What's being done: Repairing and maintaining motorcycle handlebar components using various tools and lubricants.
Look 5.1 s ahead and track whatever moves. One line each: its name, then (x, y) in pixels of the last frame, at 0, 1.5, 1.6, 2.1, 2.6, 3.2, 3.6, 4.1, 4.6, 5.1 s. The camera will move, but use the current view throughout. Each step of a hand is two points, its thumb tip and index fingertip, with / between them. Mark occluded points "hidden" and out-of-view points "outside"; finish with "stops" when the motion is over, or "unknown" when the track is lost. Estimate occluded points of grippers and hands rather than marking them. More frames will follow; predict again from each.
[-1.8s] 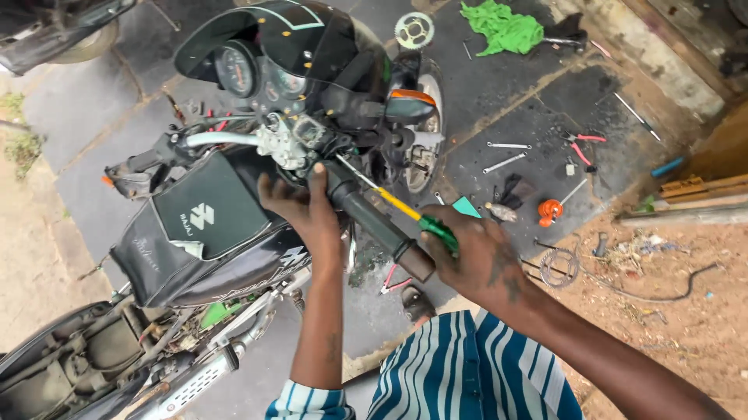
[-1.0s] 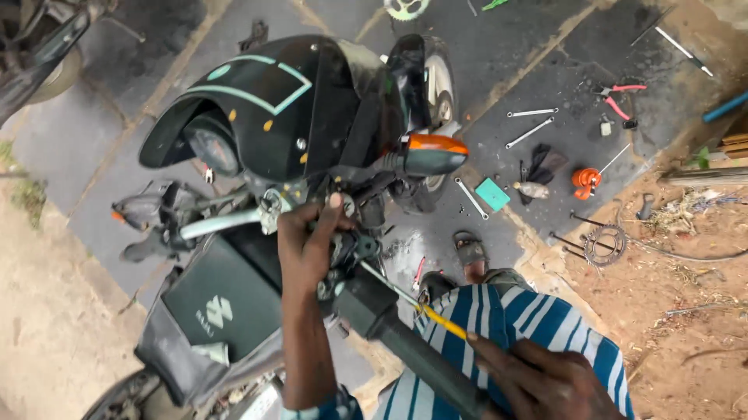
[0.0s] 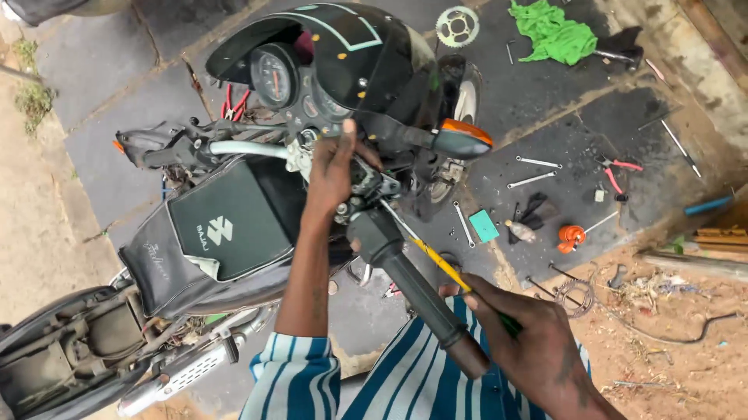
yellow and green screwdriver: (446, 270) (448, 297) (444, 285) (444, 280) (452, 281) (442, 271) (446, 282) (459, 281) (435, 288) (416, 293)
left hand: (348, 125)/(375, 166) (339, 128)/(357, 164) (338, 129)/(357, 165) (339, 128)/(360, 162) (342, 128)/(359, 159) (350, 118)/(361, 151) (408, 298)/(384, 283) unknown
right hand: (469, 298)/(464, 271) (472, 322)/(460, 293) (473, 320)/(460, 289) (474, 315)/(462, 283) (478, 310)/(468, 278) (471, 296)/(463, 270) (496, 283)/(475, 259) (511, 291)/(449, 271) (522, 261)/(520, 267) (524, 235)/(519, 234)

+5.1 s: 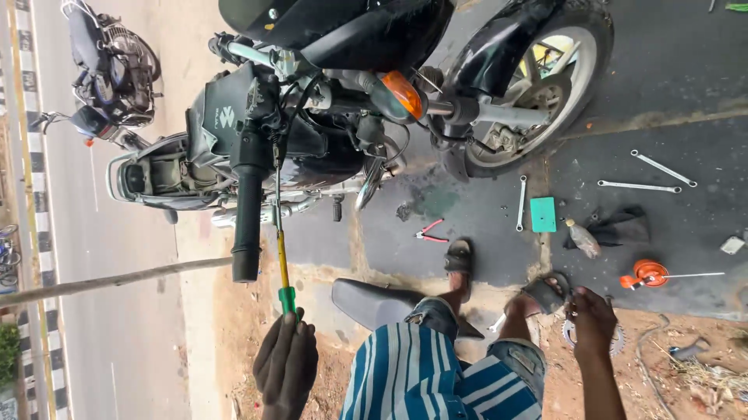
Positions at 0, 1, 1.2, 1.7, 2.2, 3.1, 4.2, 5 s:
yellow and green screwdriver: (282, 251) (216, 266) (210, 255) (222, 239) (230, 237) (261, 228) (270, 217) (453, 361)
left hand: (307, 321)/(302, 318) (249, 348)/(207, 305) (254, 347)/(213, 309) (209, 218)/(246, 231) (211, 224)/(241, 238) (303, 172)/(308, 156) (288, 160)/(301, 157) (271, 168)/(283, 164)
right hand: (578, 293)/(577, 289) (222, 328)/(249, 288) (228, 321)/(224, 283) (217, 292)/(228, 262) (198, 283)/(222, 255) (207, 273)/(228, 239) (197, 297)/(199, 258) outside/(477, 394)

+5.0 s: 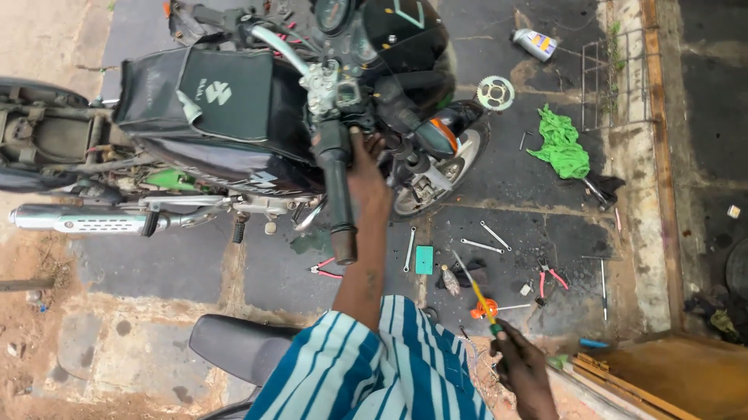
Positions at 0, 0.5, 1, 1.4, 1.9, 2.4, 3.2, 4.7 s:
yellow and green screwdriver: (483, 301) (406, 338) (412, 303) stops
pliers with thick pink-red handles: (548, 275) (548, 275) (548, 275) (548, 275) (548, 275) (540, 289) (508, 287) (419, 319)
left hand: (356, 131)/(356, 132) (420, 294)/(411, 281) unknown
right hand: (501, 340)/(495, 323) (387, 354)/(394, 352) (476, 293)/(474, 293) (485, 277)/(490, 277) (480, 274)/(480, 273) (523, 302)/(540, 306) (489, 336)/(485, 323) (409, 342)/(426, 327)

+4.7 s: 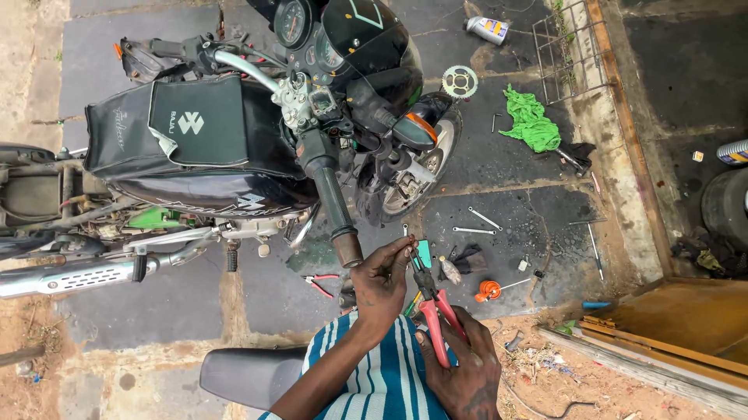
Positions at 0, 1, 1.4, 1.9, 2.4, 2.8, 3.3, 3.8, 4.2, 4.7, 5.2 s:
pliers with thick pink-red handles: (434, 307) (437, 304) (435, 308) (435, 308) (433, 304) (432, 302) (435, 302) (440, 282) (430, 224) (372, 165) (364, 151)
left hand: (407, 254)/(408, 239) (406, 254)/(408, 239) (405, 254)/(405, 240) (404, 256)/(404, 243) (403, 255)/(405, 243) (401, 254)/(402, 243) (396, 254)/(403, 243) (402, 235)/(412, 220) (387, 231)/(394, 217) (322, 102)/(316, 65) (333, 99)/(330, 57)
right hand: (421, 338)/(437, 316) (424, 336)/(438, 319) (424, 339)/(438, 319) (425, 341)/(439, 319) (426, 338)/(450, 301) (426, 335)/(446, 290) (425, 333)/(447, 288) (429, 305)/(441, 269) (419, 248)/(415, 249) (366, 187)/(363, 188) (361, 176)/(352, 176)

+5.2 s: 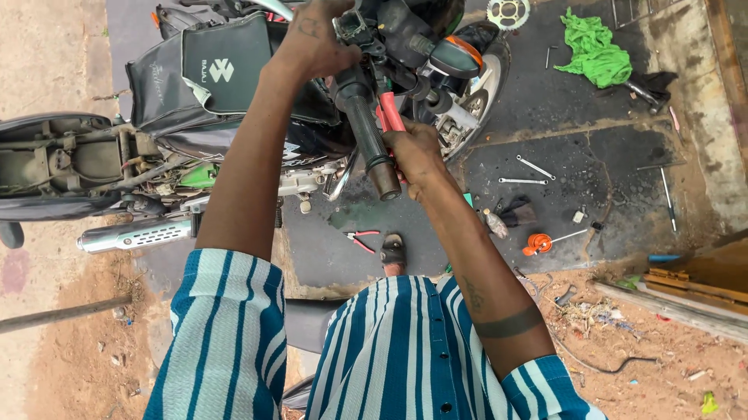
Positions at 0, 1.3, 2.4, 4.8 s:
pliers with thick pink-red handles: (387, 106) (383, 105) (375, 96) hidden
left hand: (353, 53)/(346, 5) (354, 72)/(348, 15) (346, 63)/(334, 6) unknown
right hand: (386, 134)/(377, 136) (374, 131)/(377, 142) (362, 116)/(378, 140) unknown

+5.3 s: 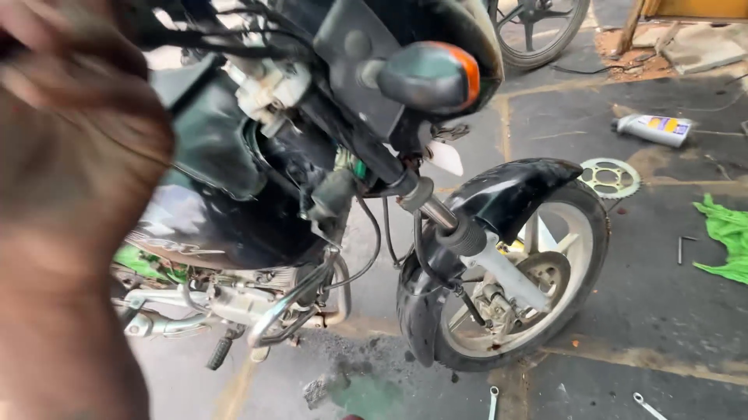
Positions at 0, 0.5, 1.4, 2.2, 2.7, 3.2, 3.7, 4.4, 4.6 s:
yellow and green screwdriver: hidden outside (231, 30) (267, 44) (313, 99) (331, 103) (252, 84) (308, 132) (300, 160)
pliers with thick pink-red handles: hidden (204, 156) (198, 94) (224, 97) (219, 88) (231, 81) (249, 119) (258, 109) (273, 145)
left hand: outside/(41, 34) (160, 159)/(257, 107) (135, 137)/(240, 84) (177, 131)/(248, 89) (162, 119)/(250, 88) (150, 126)/(260, 91) (184, 172)/(259, 129) (217, 135)/(305, 90) (241, 153)/(323, 110)

